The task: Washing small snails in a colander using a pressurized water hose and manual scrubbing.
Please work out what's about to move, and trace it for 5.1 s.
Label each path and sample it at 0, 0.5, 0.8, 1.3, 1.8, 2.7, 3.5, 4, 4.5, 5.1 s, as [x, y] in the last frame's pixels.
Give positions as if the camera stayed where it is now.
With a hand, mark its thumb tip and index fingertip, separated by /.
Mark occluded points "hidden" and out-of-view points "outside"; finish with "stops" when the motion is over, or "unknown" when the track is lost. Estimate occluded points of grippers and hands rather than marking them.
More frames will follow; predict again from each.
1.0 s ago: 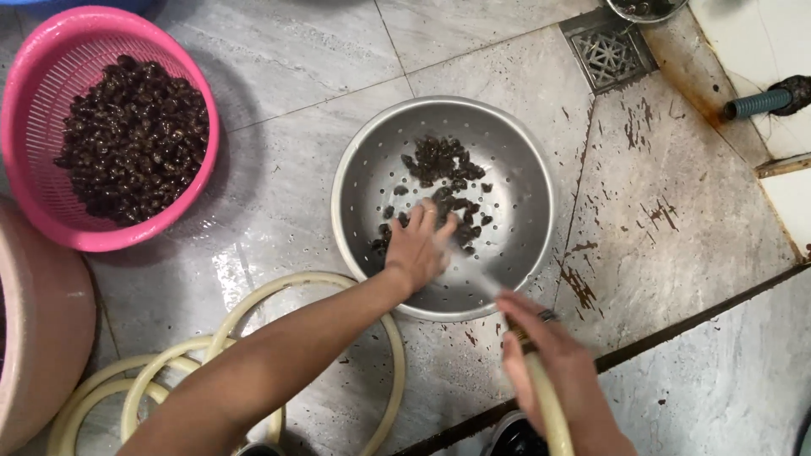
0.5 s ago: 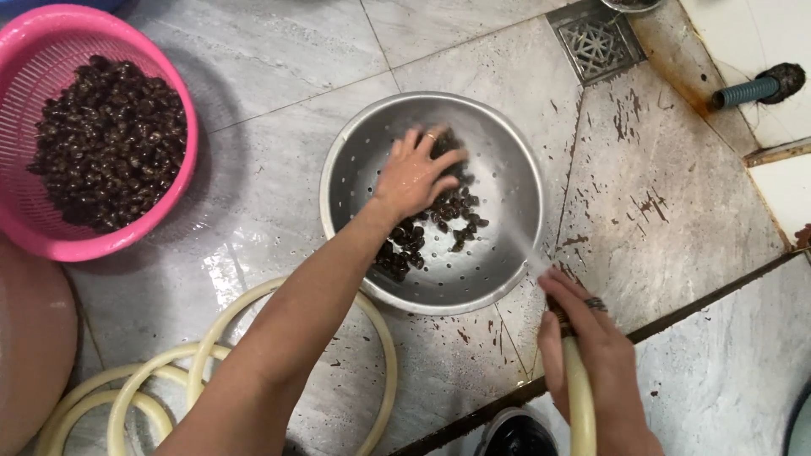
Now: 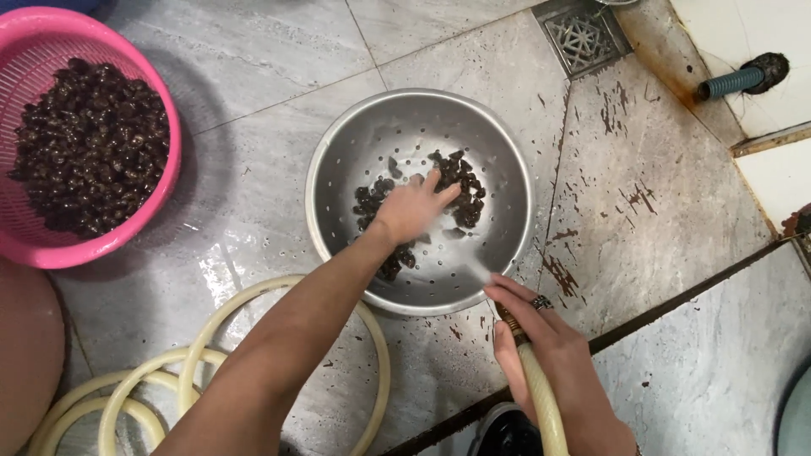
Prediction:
pale yellow water hose: [540, 393] [512, 400] [513, 405] [513, 408] [506, 405] [465, 405] outside outside outside outside
small batch of dark snails: [424, 206] [421, 176] [421, 174] [418, 177] stops
left hand: [418, 214]/[452, 193] [439, 258]/[426, 208] [425, 246]/[426, 213] [411, 170]/[429, 188] [405, 171]/[427, 174] [296, 283]/[286, 257] [145, 401]/[123, 373] [97, 406]/[70, 397] [90, 408]/[95, 402] [298, 236]/[278, 210]
right hand: [499, 326]/[488, 286] [493, 373]/[462, 305] [478, 354]/[458, 305] [474, 349]/[461, 304] [469, 350]/[457, 297] [416, 330]/[403, 278] outside outside outside/[222, 451] [358, 396]/[354, 383]

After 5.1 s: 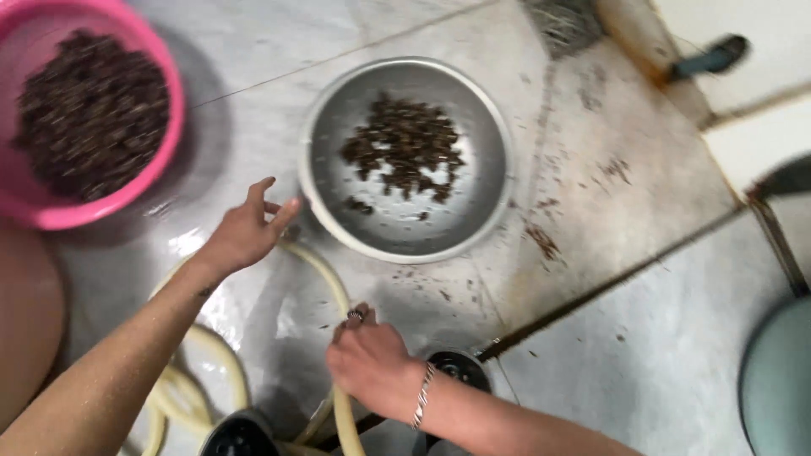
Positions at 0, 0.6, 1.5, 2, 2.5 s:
metal colander: [407, 160] [408, 131] [427, 132] hidden hidden
pale yellow water hose: [345, 415] [503, 396] [537, 367] [684, 362] [670, 339]
small batch of dark snails: [403, 147] [405, 126] [419, 124] hidden hidden
left hand: [295, 204]/[275, 183] [347, 198]/[341, 186] [375, 232]/[358, 190] unknown
right hand: [353, 357]/[348, 346] [493, 344]/[499, 317] [541, 316]/[538, 297] [721, 253]/[712, 240] [700, 230]/[691, 220]

